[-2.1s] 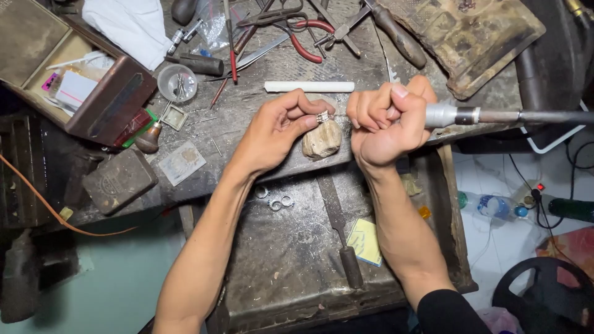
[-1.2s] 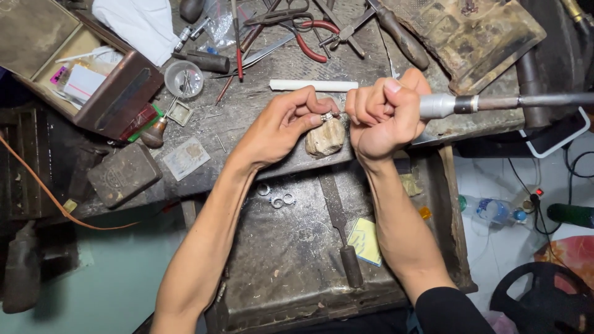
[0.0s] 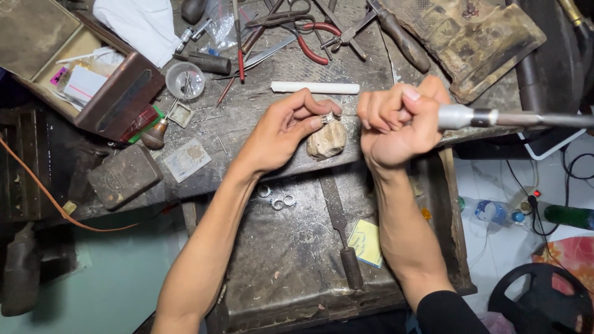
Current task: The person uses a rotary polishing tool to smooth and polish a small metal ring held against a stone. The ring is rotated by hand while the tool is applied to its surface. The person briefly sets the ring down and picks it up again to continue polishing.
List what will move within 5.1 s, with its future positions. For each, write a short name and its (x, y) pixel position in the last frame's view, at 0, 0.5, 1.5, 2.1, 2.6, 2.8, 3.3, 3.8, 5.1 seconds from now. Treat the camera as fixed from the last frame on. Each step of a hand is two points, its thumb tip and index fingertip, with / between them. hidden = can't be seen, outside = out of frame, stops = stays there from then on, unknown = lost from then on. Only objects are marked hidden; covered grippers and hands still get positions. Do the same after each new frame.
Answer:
small silver ring: (328, 118) (327, 117) (315, 106) (314, 107) (318, 113) (318, 112) (296, 124) hidden (295, 125)
silver rotary tool handpiece with flexible shaft: (445, 117) (498, 134) (499, 130) (496, 128) (497, 128) (496, 126) (498, 124) (480, 127) (453, 85)
left hand: (325, 121)/(327, 113) (322, 127)/(325, 116) (305, 104)/(314, 99) (305, 105)/(314, 99) (315, 119)/(315, 96) (315, 119)/(314, 96) (289, 131)/(305, 112) (350, 143)/(344, 121) (344, 208)/(366, 200)
right hand: (416, 90)/(417, 112) (462, 104)/(456, 131) (463, 101)/(456, 128) (458, 100)/(454, 127) (461, 98)/(454, 126) (460, 97)/(454, 127) (462, 94)/(455, 123) (444, 101)/(444, 127) (437, 48)/(429, 78)

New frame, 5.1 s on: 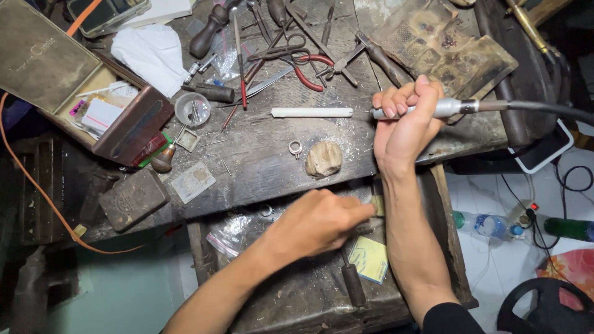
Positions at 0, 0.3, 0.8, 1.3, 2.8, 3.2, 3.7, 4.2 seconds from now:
small silver ring: (295, 148) (295, 148) (323, 141) stops
silver rotary tool handpiece with flexible shaft: (438, 109) (456, 122) (455, 128) (432, 136) (423, 139) (423, 140) (420, 139) (418, 136)
left hand: (343, 224)/(364, 216) (295, 159)/(305, 131) (320, 148)/(325, 132) (322, 141)/(329, 123) (322, 142)/(325, 135) (321, 143)/(323, 138) stops
right hand: (421, 77)/(416, 102) (431, 93)/(427, 120) (425, 101)/(427, 127) (399, 108)/(404, 133) (393, 112)/(397, 135) (392, 112)/(398, 136) (384, 113)/(391, 136) (382, 110)/(391, 132)

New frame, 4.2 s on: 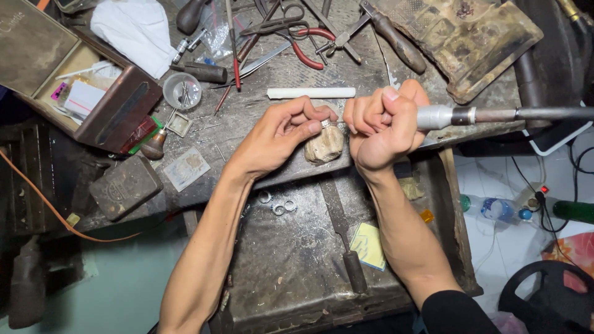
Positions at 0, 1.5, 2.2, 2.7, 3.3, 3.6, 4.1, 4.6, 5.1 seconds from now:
silver rotary tool handpiece with flexible shaft: (426, 118) (425, 117) (459, 107) (450, 101) (439, 93) (452, 105) (434, 118) (423, 120) (424, 120)
left hand: (323, 125)/(324, 125) (323, 126)/(325, 124) (319, 126)/(328, 115) (318, 128)/(324, 115) (319, 129)/(323, 121) (318, 128)/(326, 111) (320, 128)/(324, 119) (320, 126)/(324, 124) (320, 126)/(322, 125)
right hand: (386, 89)/(396, 114) (383, 91)/(393, 114) (431, 71)/(430, 100) (425, 64)/(422, 94) (419, 60)/(411, 87) (427, 70)/(424, 100) (402, 88)/(406, 116) (388, 90)/(395, 116) (383, 94)/(393, 117)

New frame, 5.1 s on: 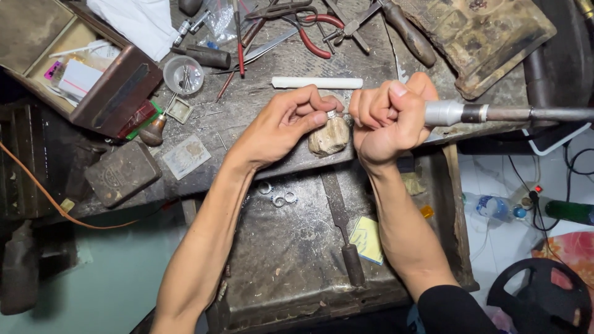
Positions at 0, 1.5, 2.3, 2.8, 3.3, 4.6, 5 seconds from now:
small silver ring: (331, 114) (330, 115) (330, 113) (329, 112) (298, 108) (284, 114) (284, 114)
silver rotary tool handpiece with flexible shaft: (434, 113) (430, 114) (449, 116) (453, 115) (457, 105) (585, 146) (574, 140)
left hand: (327, 116)/(328, 116) (328, 119)/(330, 118) (327, 117)/(332, 110) (325, 121)/(330, 102) (304, 122)/(309, 104) (461, 160)/(481, 131) (428, 184)/(421, 191)
right hand: (394, 85)/(402, 109) (388, 86)/(397, 111) (413, 85)/(417, 110) (417, 82)/(421, 109) (423, 72)/(423, 102) outside/(576, 147) outside/(567, 140)

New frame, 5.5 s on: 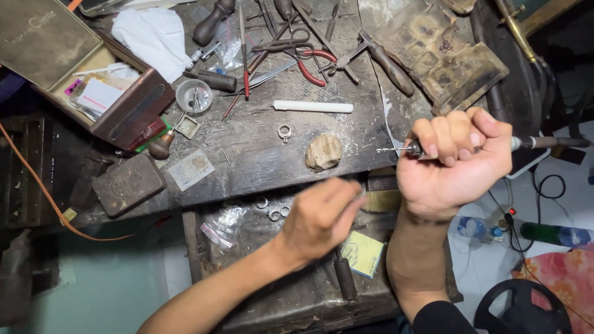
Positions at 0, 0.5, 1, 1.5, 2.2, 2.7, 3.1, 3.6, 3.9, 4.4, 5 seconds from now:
silver rotary tool handpiece with flexible shaft: (483, 147) (458, 140) (433, 105) (430, 108) (455, 114) (458, 113) (458, 113) (458, 113) (458, 113) (447, 110) (433, 104)
slim steel caliper: (270, 76) (270, 76) (270, 76) (270, 76) (270, 76) (273, 84) (282, 85) stops
left hand: (366, 199)/(361, 195) (359, 152)/(357, 155) (339, 234)/(338, 228) (283, 138)/(291, 127) (260, 60)/(267, 58) (233, 50)/(254, 35) (273, 94)/(278, 44) (263, 83)/(281, 44) (250, 94)/(281, 41) (293, 240)/(333, 213) (289, 173)/(296, 159)
right hand: (481, 120)/(475, 145) (448, 116)/(445, 141) (416, 77)/(410, 102) (416, 77)/(408, 100) (437, 83)/(431, 113) (437, 83)/(435, 111) (438, 82)/(430, 113) (436, 83)/(432, 112) (437, 81)/(430, 113) (424, 81)/(424, 108) (418, 74)/(409, 98)

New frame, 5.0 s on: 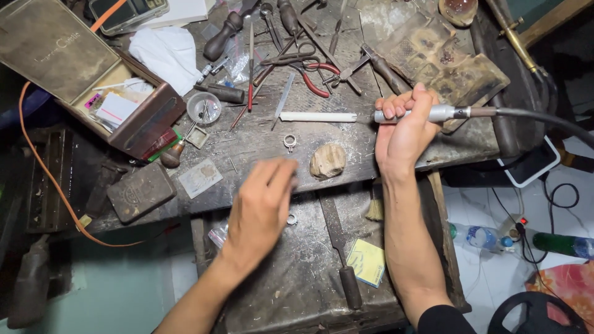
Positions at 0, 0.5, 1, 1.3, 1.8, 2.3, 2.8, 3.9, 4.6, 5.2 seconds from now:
small silver ring: (290, 141) (322, 143) (331, 141) stops
silver rotary tool handpiece with flexible shaft: (433, 113) (451, 131) (427, 141) (423, 141) (415, 142) (411, 144) (409, 143) (425, 144) (417, 144) (405, 155)
left hand: (293, 181)/(300, 167) (322, 150)/(321, 125) (328, 142)/(331, 136) (329, 143)/(332, 137) (331, 144)/(331, 143) (331, 144)/(330, 144) (330, 144)/(329, 143) (329, 144)/(332, 139) (330, 145)/(331, 141) (330, 144)/(328, 143)
right hand: (418, 85)/(410, 107) (428, 102)/(423, 129) (400, 113)/(402, 137) (396, 114)/(398, 138) (383, 114)/(388, 138) (375, 117)/(384, 140) (374, 117)/(382, 140) (392, 117)/(398, 141) (383, 117)/(390, 142) (371, 127)/(380, 150)

